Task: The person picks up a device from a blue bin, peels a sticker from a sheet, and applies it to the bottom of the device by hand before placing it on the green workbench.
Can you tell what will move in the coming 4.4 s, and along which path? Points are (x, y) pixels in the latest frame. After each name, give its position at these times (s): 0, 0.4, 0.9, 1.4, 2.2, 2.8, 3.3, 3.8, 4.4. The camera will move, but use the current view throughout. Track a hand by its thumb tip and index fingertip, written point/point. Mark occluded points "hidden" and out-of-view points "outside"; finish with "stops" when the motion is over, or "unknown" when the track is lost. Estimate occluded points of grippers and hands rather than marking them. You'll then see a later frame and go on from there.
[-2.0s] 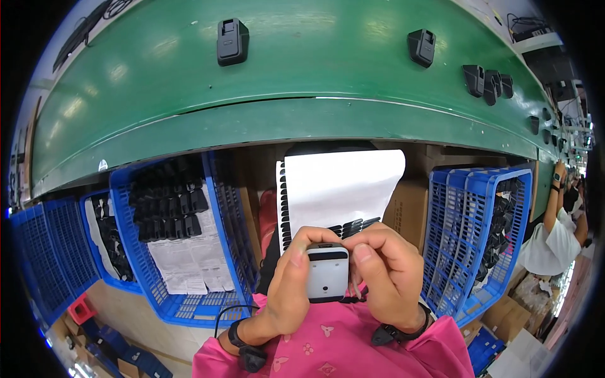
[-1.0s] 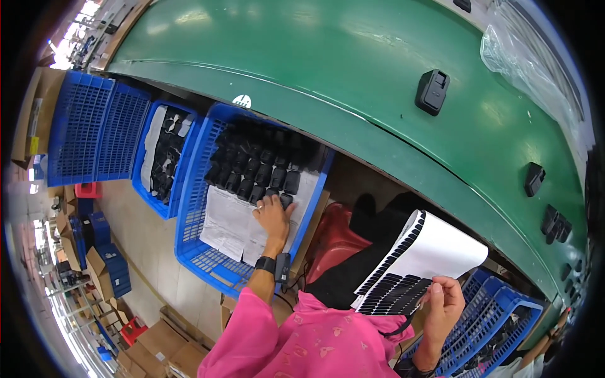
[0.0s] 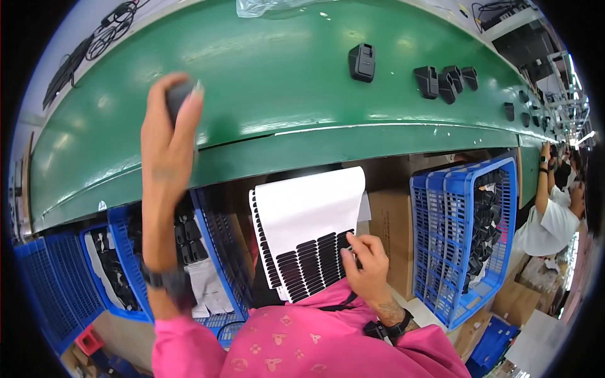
black device with gray base: (181, 101) (290, 252) (307, 281) (320, 284) (276, 276) (321, 295) stops
black sticker strip: hidden hidden (346, 247) (347, 251) (391, 217) (321, 294) stops
left hand: (203, 94)/(187, 80) (278, 251)/(294, 228) (322, 294)/(327, 256) (335, 299)/(339, 256) (282, 277)/(281, 248) (328, 309)/(323, 268) (333, 305)/(322, 265) stops
right hand: (349, 250)/(354, 234) (325, 250)/(333, 235) (359, 255)/(361, 254) (363, 255)/(362, 249) (404, 223)/(405, 227) (339, 292)/(345, 288) (335, 293)/(343, 287) stops

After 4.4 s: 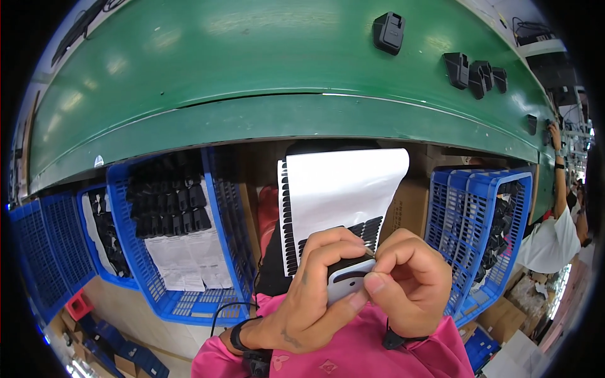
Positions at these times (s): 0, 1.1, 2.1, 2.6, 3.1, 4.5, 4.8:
black device with gray base: (349, 279) (339, 273) (322, 269) (312, 261) (322, 271) (300, 278) (300, 274)
black sticker strip: (350, 275) (343, 265) (324, 257) (304, 247) hidden hidden hidden
black sticker strip: hidden hidden hidden hidden hidden (353, 244) (340, 239)
left hand: (363, 293)/(362, 247) (334, 281)/(346, 241) (274, 271)/(317, 218) (270, 280)/(306, 222) (333, 288)/(332, 238) (316, 290)/(327, 243) (313, 284)/(327, 237)
right hand: (368, 277)/(378, 272) (362, 266)/(370, 265) (347, 253)/(349, 240) (348, 264)/(348, 257) (327, 283)/(335, 268) (366, 249)/(366, 244) (353, 245)/(353, 240)

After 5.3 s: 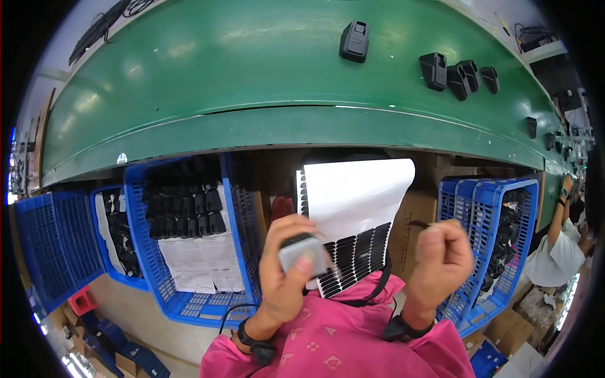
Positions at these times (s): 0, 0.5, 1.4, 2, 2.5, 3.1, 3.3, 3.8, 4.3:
black device with gray base: (302, 256) (347, 273) (356, 274) (355, 274) (352, 273) (352, 275) (352, 275) (353, 273) (348, 277)
black sticker strip: (419, 224) (356, 274) (354, 272) (354, 271) (353, 269) (354, 266) (354, 265) (354, 265) (347, 263)
left hand: (309, 255)/(311, 228) (356, 287)/(352, 241) (365, 291)/(359, 244) (364, 292)/(358, 243) (347, 285)/(360, 243) (340, 277)/(353, 240) (339, 275)/(353, 239) (326, 277)/(357, 240) (311, 273)/(352, 241)
right hand: (434, 228)/(429, 236) (370, 276)/(378, 267) unknown

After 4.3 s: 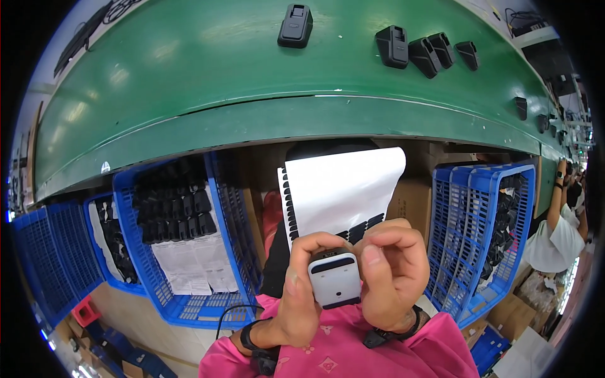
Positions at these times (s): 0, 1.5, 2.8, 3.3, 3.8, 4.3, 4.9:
black device with gray base: (335, 279) (156, 252) hidden hidden hidden (156, 255) (156, 255)
black device with gray base: (296, 26) (296, 26) (369, 207) (342, 203) (340, 212) (343, 213) (364, 275)
left hand: (292, 278)/(338, 239) (170, 252)/(159, 251) (370, 193)/(371, 158) (364, 223)/(345, 168) (361, 236)/(337, 175) (366, 231)/(349, 179) (372, 296)/(393, 240)
right hand: (367, 255)/(375, 237) (432, 174)/(428, 176) (367, 230)/(379, 213) (371, 239)/(384, 225) (367, 239)/(378, 228) (375, 236)/(382, 228) (405, 241)/(411, 240)

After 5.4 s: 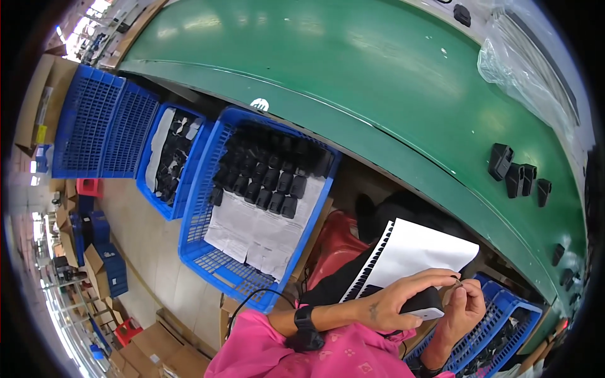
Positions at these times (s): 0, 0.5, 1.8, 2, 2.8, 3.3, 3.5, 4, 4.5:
black device with gray base: (423, 303) (430, 316) hidden hidden (420, 306) (416, 302) (412, 297) (415, 299) (410, 306)
black sticker strip: (458, 282) (466, 283) (439, 303) (440, 303) (442, 299) (440, 293) (434, 289) (439, 294) (436, 295)
left hand: (420, 322)/(455, 280) (431, 328)/(465, 292) unknown
right hand: (460, 290)/(461, 287) (478, 287)/(474, 292) (447, 308)/(454, 306) (447, 308)/(454, 306) (444, 305)/(451, 304) (449, 306)/(452, 298) (457, 303)/(461, 295) (427, 299)/(451, 280) (431, 303)/(449, 283)

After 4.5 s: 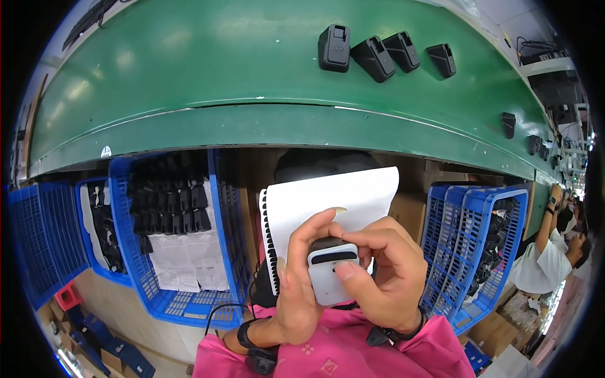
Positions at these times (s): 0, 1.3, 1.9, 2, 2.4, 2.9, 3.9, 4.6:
black device with gray base: (333, 271) (322, 270) (322, 263) (303, 241) (214, 220) (246, 259) (305, 227) (328, 264)
black sticker strip: hidden hidden hidden hidden hidden hidden (359, 277) (337, 265)
cluster of black devices: (386, 55) (386, 55) (386, 55) (386, 55) (370, 43) (444, 49) (435, 49) (435, 49)
left hand: (272, 271)/(329, 211) (274, 277)/(319, 219) (332, 277)/(333, 217) (311, 260)/(315, 201) (211, 222)/(226, 194) (228, 265)/(251, 231) (286, 229)/(307, 204) (330, 274)/(330, 233)
right hand: (340, 265)/(350, 232) (347, 251)/(344, 239) (338, 277)/(340, 247) (334, 243)/(335, 205) (313, 55)/(319, 39) (447, 74)/(459, 55) (361, 276)/(368, 277) (355, 270)/(361, 262)

